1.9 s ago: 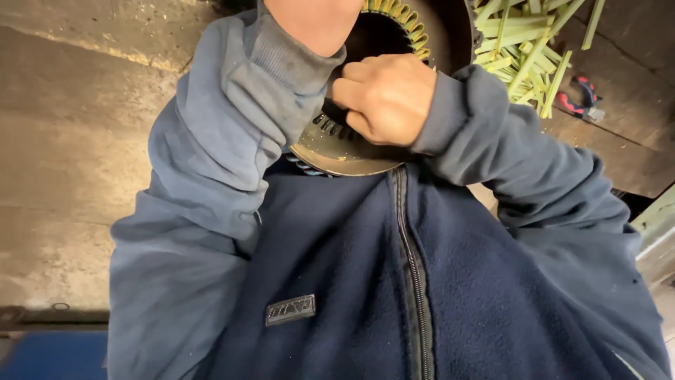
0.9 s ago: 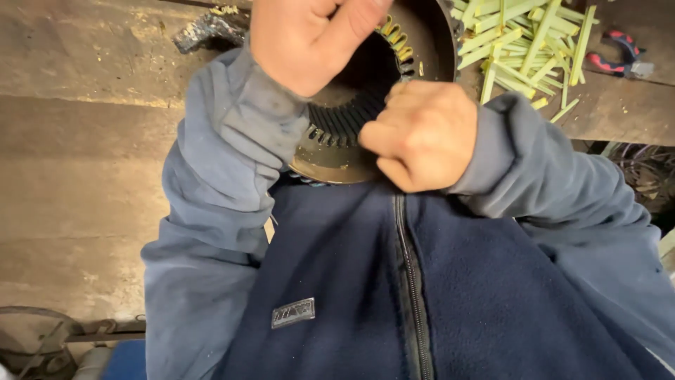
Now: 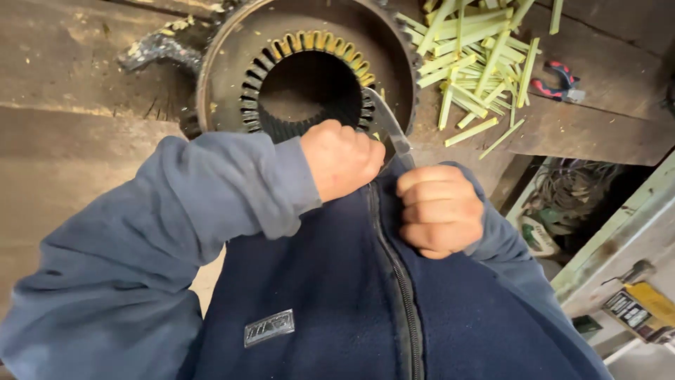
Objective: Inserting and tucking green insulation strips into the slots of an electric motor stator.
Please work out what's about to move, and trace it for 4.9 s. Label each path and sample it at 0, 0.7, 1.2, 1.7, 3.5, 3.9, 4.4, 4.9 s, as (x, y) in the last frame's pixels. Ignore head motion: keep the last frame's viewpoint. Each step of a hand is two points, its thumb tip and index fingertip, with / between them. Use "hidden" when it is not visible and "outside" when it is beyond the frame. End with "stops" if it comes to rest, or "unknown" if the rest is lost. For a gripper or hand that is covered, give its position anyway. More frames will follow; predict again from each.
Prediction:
knife with dark handle: (402, 146) (407, 143) (404, 145) (414, 115) (560, 152) (522, 179) (533, 172) (424, 146)
yellowish insulation strip piece: (366, 79) (366, 79) (366, 79) (366, 79) (374, 89) (598, 144) hidden hidden
left hand: (364, 156)/(354, 156) (366, 146)/(380, 122) (365, 146)/(373, 129) (369, 161)/(362, 159) (365, 121)/(348, 109) (555, 143)/(572, 134) (423, 174)/(463, 121) (408, 153)/(431, 107)
right hand: (417, 244)/(404, 229) (416, 232)/(406, 224) (418, 235)/(408, 220) (454, 184)/(438, 184) (568, 230)/(549, 204) (511, 176)/(503, 167) (578, 241)/(533, 216) (443, 243)/(420, 226)

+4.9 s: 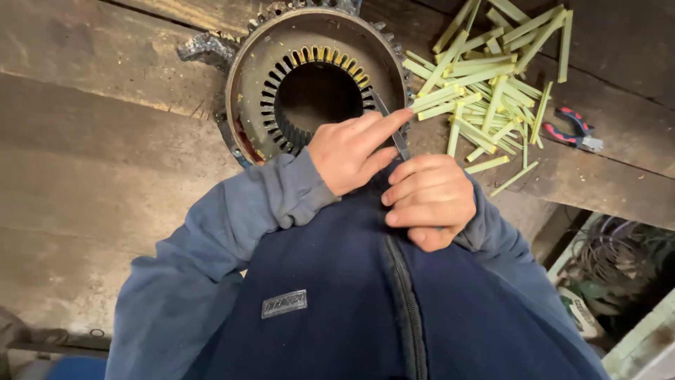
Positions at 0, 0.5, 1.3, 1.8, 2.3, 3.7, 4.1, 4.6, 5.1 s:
knife with dark handle: (399, 139) (327, 114) (318, 106) (319, 112) (325, 111) (328, 120) (331, 112) (366, 157) (360, 158)
left hand: (392, 157)/(410, 111) (341, 118)/(328, 100) (332, 112)/(318, 104) (333, 110)/(320, 107) (332, 115)/(323, 106) (347, 171)/(359, 159) (345, 196)/(363, 159) (370, 182)/(388, 132) (360, 156)/(365, 151)
right hand: (414, 236)/(394, 219) (344, 213)/(337, 182) (326, 178)/(326, 171) (313, 169)/(320, 166) (318, 165)/(324, 164) (364, 183)/(353, 184) (370, 195)/(364, 189) (378, 203)/(383, 191) (367, 184)/(374, 151)

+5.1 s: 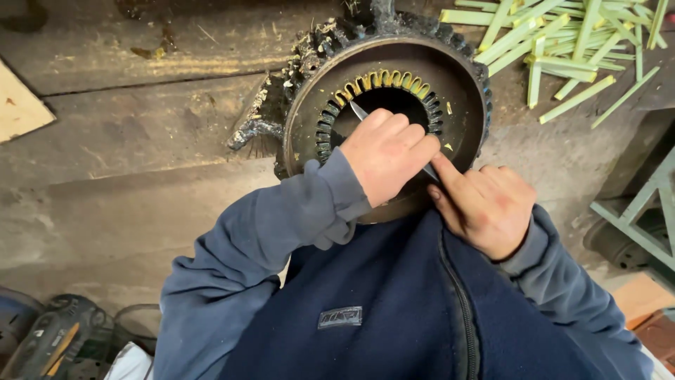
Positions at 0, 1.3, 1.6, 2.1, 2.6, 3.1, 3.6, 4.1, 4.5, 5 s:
knife with dark handle: (422, 164) (404, 156) (399, 153) (409, 159) (414, 141) (418, 155) (407, 149) (408, 149) (419, 153) (415, 150)
left hand: (421, 161)/(426, 155) (416, 159)/(433, 142) (411, 155)/(432, 127) (420, 166)/(441, 131) (427, 153)/(445, 117) (421, 158)/(438, 117) (410, 157)/(422, 120) (404, 158)/(417, 125) (410, 166)/(426, 132) (408, 162)/(422, 124)
right hand: (435, 187)/(437, 154) (425, 188)/(422, 157) (413, 187)/(412, 159) (434, 186)/(434, 163) (442, 175)/(440, 154) (432, 179)/(437, 148) (429, 179)/(430, 151) (430, 178)/(424, 144) (443, 186)/(437, 155) (444, 175)/(436, 147)

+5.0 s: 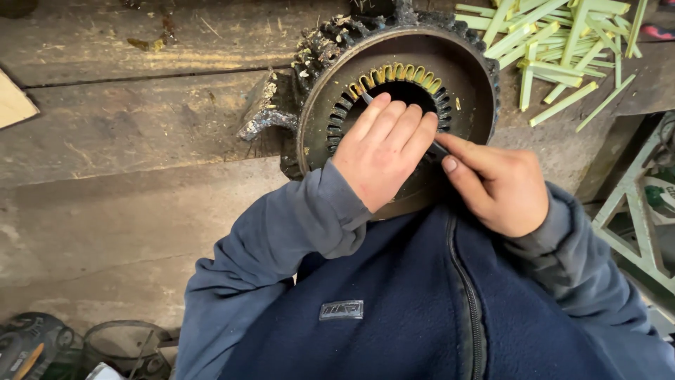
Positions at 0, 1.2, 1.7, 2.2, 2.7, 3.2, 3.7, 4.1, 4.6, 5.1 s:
knife with dark handle: (422, 139) (424, 139) (423, 139) (424, 140) (412, 142) (417, 147) (422, 152) (425, 156) (414, 146) (402, 142)
left hand: (415, 151)/(430, 112) (424, 147)/(450, 110) (427, 156)/(452, 118) (421, 154)/(447, 112) (417, 152)/(449, 105) (398, 146)/(434, 99) (353, 163)/(356, 146) (401, 163)/(426, 132) (412, 160)/(421, 131) (395, 155)/(406, 118)
right hand: (450, 164)/(443, 137) (453, 173)/(443, 128) (451, 175)/(447, 143) (449, 168)/(440, 131) (445, 181)/(434, 144) (434, 162)/(429, 139) (396, 131)/(404, 130) (451, 194)/(452, 173) (434, 193)/(430, 155) (413, 177)/(412, 138)

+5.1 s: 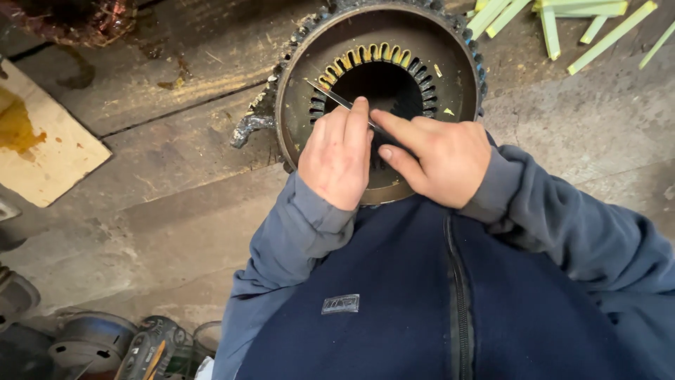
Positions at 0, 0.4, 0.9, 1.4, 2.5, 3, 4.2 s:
knife with dark handle: (369, 121) (374, 113) (379, 105) (380, 107) hidden (462, 133) (396, 102)
left hand: (369, 136)/(365, 97) (359, 134)/(360, 89) (363, 132)/(369, 81) (368, 133)/(364, 80) (296, 114)/(290, 94) (307, 113)/(300, 93) (420, 132)/(373, 69)
right hand: (389, 154)/(378, 115) (377, 131)/(397, 126) (389, 118)/(412, 115) (392, 124)/(427, 125) (377, 109)/(377, 99) (489, 149)/(483, 123) (456, 132)/(402, 104)

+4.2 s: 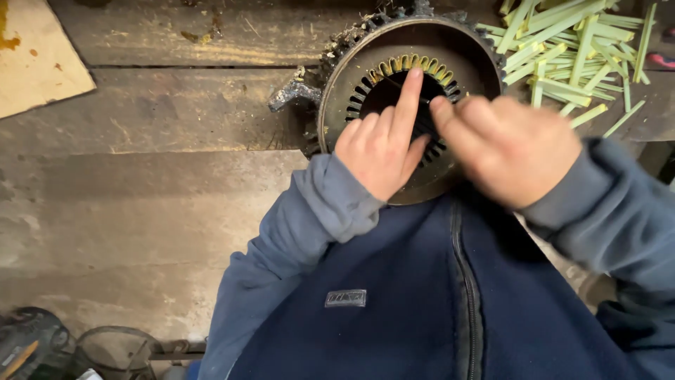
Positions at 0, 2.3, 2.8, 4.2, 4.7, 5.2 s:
knife with dark handle: (427, 101) (411, 55) hidden hidden hidden hidden
left hand: (423, 145)/(412, 70) (361, 44)/(366, 38) (359, 26)/(343, 49) (339, 24)/(341, 10) (335, 21)/(337, 3) (334, 16)/(338, 5)
right hand: (468, 142)/(434, 103) (427, 64)/(438, 49) (415, 78)/(425, 65) (398, 93)/(415, 82) (395, 103)/(410, 86) (402, 103)/(417, 99)

